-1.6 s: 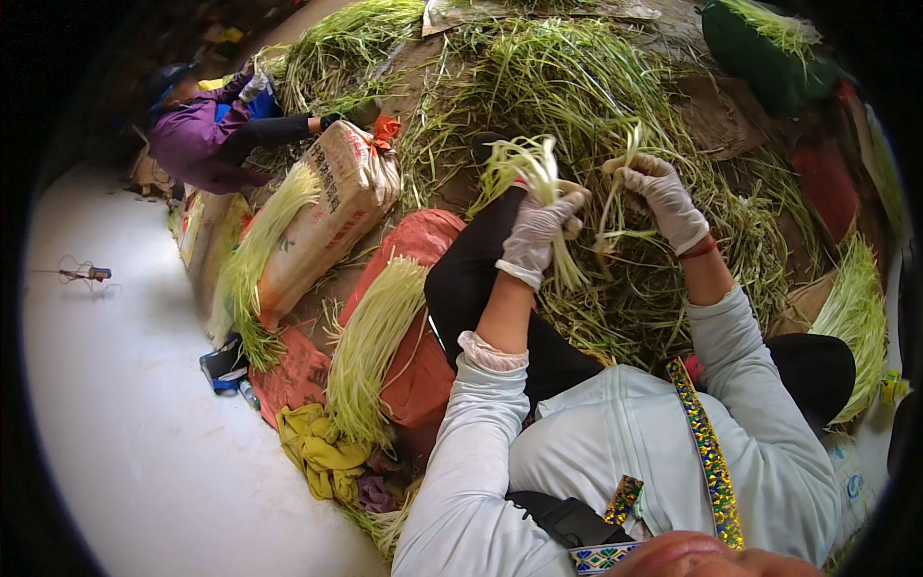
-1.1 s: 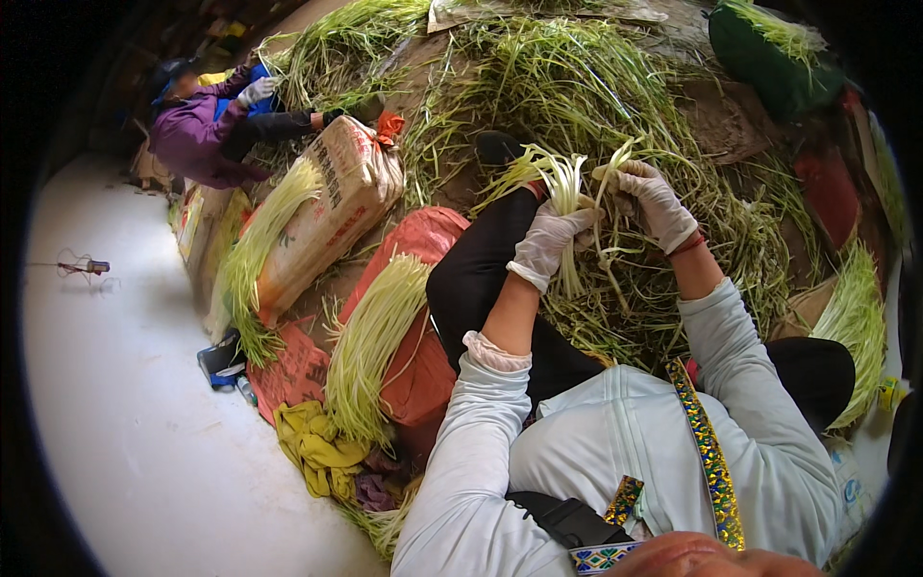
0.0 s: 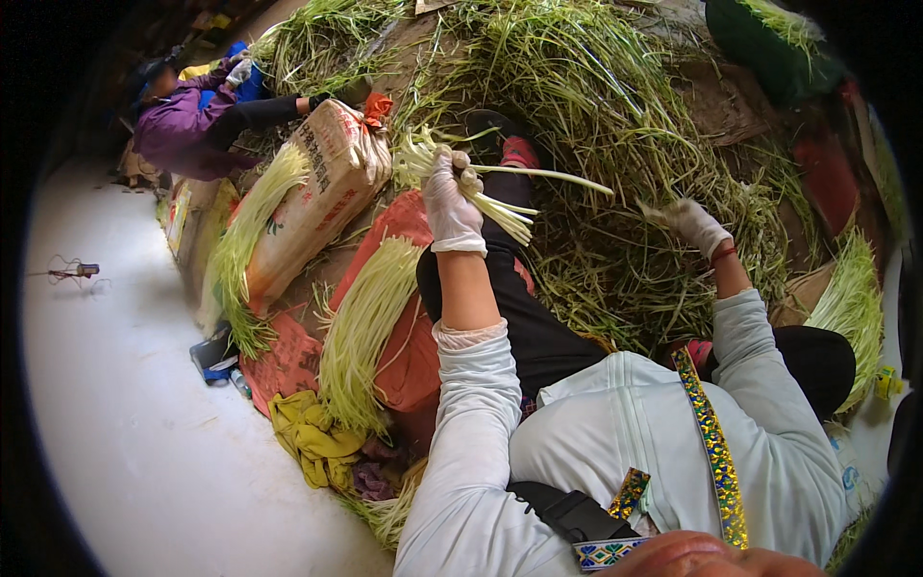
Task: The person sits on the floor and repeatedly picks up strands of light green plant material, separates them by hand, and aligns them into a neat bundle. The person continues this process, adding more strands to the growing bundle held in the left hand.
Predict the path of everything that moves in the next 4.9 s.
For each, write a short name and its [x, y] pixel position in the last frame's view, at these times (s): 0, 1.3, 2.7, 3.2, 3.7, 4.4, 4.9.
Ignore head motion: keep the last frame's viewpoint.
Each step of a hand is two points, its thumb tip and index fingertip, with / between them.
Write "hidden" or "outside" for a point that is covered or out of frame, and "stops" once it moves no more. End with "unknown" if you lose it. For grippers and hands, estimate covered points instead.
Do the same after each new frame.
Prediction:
bundle of pale green stalks: [461, 185] [531, 183] [525, 183] [531, 167] [511, 168] [510, 176] [514, 188]
light green stalk: hidden [656, 113] [568, 174] [597, 162] [554, 171] [520, 172] hidden
left hand: [441, 148]/[448, 158] [517, 146]/[526, 151] [546, 155]/[529, 151] [560, 171]/[555, 164] [510, 146]/[513, 144] [503, 151]/[512, 153] [487, 147]/[502, 142]
right hand: [653, 214]/[650, 213] [656, 128]/[652, 124] [668, 182]/[675, 184] [701, 115]/[689, 114] [594, 207]/[582, 186] [559, 214]/[556, 211] [627, 138]/[633, 135]

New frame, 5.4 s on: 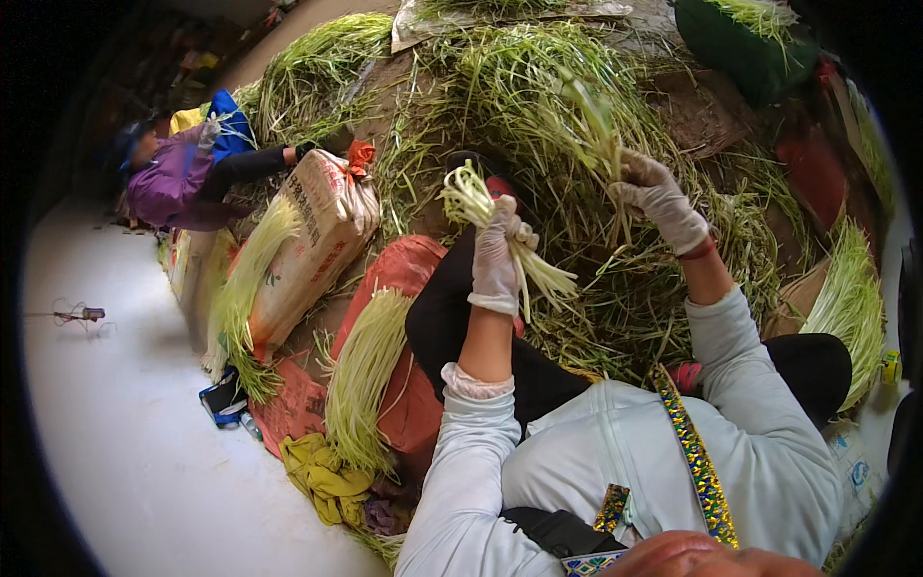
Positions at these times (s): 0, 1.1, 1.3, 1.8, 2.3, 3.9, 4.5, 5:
bundle of pale green stalks: [505, 238] [495, 233] [516, 222] [536, 216] [460, 237] [484, 231] [490, 242] [511, 229]
light green stalk: [609, 151] [530, 213] [543, 204] [554, 208] [500, 216] [527, 228] hidden hidden
left hand: [500, 199]/[503, 211] [510, 202]/[496, 201] [543, 210]/[528, 205] [567, 220]/[564, 210] [444, 195]/[454, 196] [471, 199]/[480, 199] [455, 202]/[479, 208] [499, 205]/[501, 195]
right hand: [614, 188]/[606, 150] [662, 212]/[674, 212] [564, 233]/[558, 221] [551, 186]/[548, 177] [655, 207]/[651, 198] [560, 252]/[557, 253] [730, 269]/[730, 262] [673, 169]/[678, 166]

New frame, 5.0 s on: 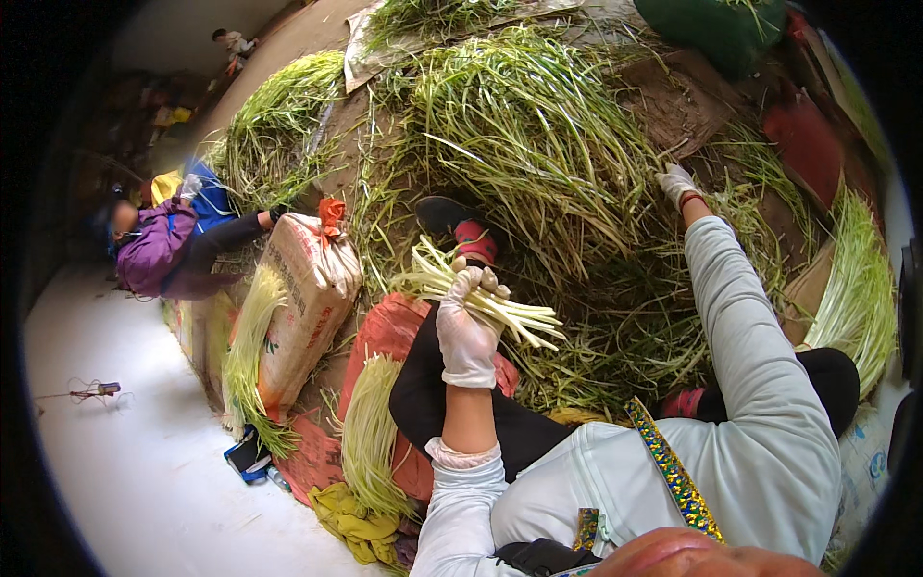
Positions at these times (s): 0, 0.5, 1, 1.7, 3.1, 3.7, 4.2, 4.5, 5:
bundle of pale green stalks: [479, 297] [473, 308] [466, 313] [499, 279] [464, 299] [461, 294] [460, 299] [462, 298] [469, 297]
light green stalk: [637, 151] [587, 120] [598, 164] [531, 266] [579, 222] [511, 271] [498, 299] [507, 297] [515, 313]
left hand: [463, 274]/[463, 261] [452, 279]/[453, 266] [448, 282]/[450, 274] [525, 265]/[514, 258] [482, 277]/[482, 272] [464, 273]/[464, 266] [463, 278]/[471, 278] [459, 275]/[464, 277] [472, 282]/[474, 280]
right hand: [656, 172]/[661, 167] [627, 139]/[623, 129] [631, 204]/[619, 162] [552, 292]/[543, 276] [575, 226]/[574, 221] [598, 267]/[611, 263] [522, 317]/[523, 318] [543, 311]/[542, 321] [546, 337]/[539, 335]

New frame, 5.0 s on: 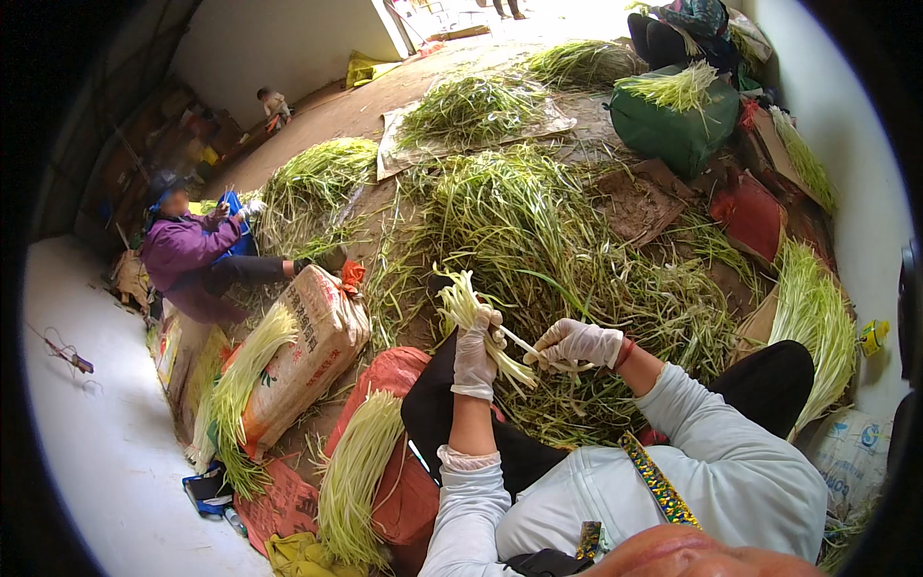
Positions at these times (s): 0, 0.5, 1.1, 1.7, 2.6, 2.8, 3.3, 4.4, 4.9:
bundle of pale green stalks: [479, 323] [489, 327] [481, 321] [477, 323] [458, 327] [452, 327] [493, 326] [500, 325] [501, 323]
light green stalk: [513, 338] [519, 344] [522, 338] [517, 332] [500, 321] [493, 321] hidden hidden hidden
left hand: [483, 310]/[484, 311] [508, 317]/[500, 313] [502, 316]/[497, 312] [487, 309]/[487, 308] [446, 299]/[452, 305] [444, 300]/[451, 305] [495, 311]/[498, 312] [504, 311]/[515, 302] [505, 315]/[518, 307]
right hand: [537, 355]/[530, 358] [534, 352]/[530, 359] [538, 333]/[536, 346] [538, 336]/[534, 351] [568, 332]/[554, 295] [541, 347]/[536, 337] [552, 288]/[549, 297] [514, 329]/[508, 319] [514, 328]/[508, 315]

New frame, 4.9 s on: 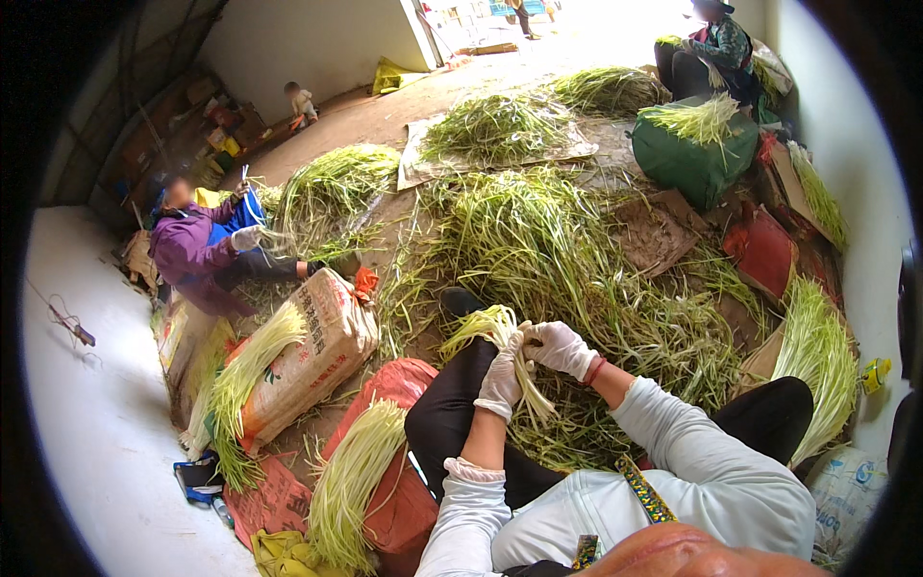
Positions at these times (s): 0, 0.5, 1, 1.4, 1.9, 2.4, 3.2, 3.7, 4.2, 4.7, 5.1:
bundle of pale green stalks: [511, 343] [505, 349] [472, 344] [504, 359] [499, 352] [510, 347] [493, 341] [512, 343] [455, 345] [462, 350] [476, 348]
light green stalk: hidden hidden hidden [586, 307] [594, 270] [539, 333] [578, 311] [540, 345] [502, 352] [499, 342] [513, 344]
left hand: [516, 336]/[529, 329] [509, 332]/[521, 337] [456, 319]/[468, 323] [496, 327]/[506, 327] [495, 329]/[502, 330] [535, 342]/[527, 341] [521, 340]/[517, 335] [537, 344]/[531, 336] [467, 325]/[458, 324] [469, 321]/[470, 320] [476, 323]/[481, 326]
right hand: [523, 350]/[519, 337] [572, 363]/[576, 361] [645, 342]/[646, 340] [590, 329]/[598, 323] [597, 288]/[592, 276] [546, 365]/[541, 355] [580, 311]/[578, 312] [546, 365]/[546, 361] [638, 358]/[637, 353] [539, 364]/[536, 368] [566, 360]/[565, 359]

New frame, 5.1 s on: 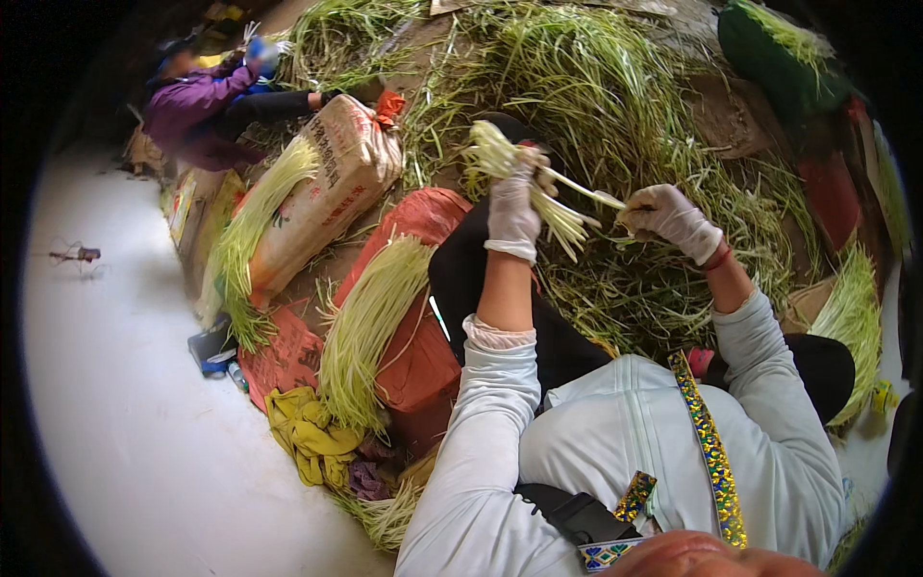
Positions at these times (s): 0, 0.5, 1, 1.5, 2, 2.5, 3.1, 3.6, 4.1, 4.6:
bundle of pale green stalks: [525, 182] [535, 182] [538, 180] [548, 195] [552, 198] [548, 195] [560, 194] [570, 190] [567, 194] [557, 189]
light green stalk: [570, 185] [581, 199] [576, 201] hidden hidden hidden hidden hidden hidden hidden
light green stalk: hidden hidden hidden [654, 137] [663, 155] [645, 177] [640, 155] [607, 189] [595, 185] [617, 197]
left hand: [528, 152]/[533, 157] [548, 158]/[550, 162] [541, 155]/[548, 161] [536, 155]/[552, 162] [548, 157]/[555, 164] [545, 158]/[550, 166] [574, 165]/[569, 167] [598, 190]/[590, 182] [588, 181]/[577, 174] [578, 189]/[571, 182]
right hand: [629, 218]/[626, 217] [661, 182]/[655, 168] [617, 208]/[612, 209] [658, 159]/[662, 158] [669, 174]/[669, 168] [646, 187]/[646, 193] [635, 181]/[633, 174] [608, 199]/[607, 201] [663, 186]/[665, 200] [713, 149]/[703, 152]

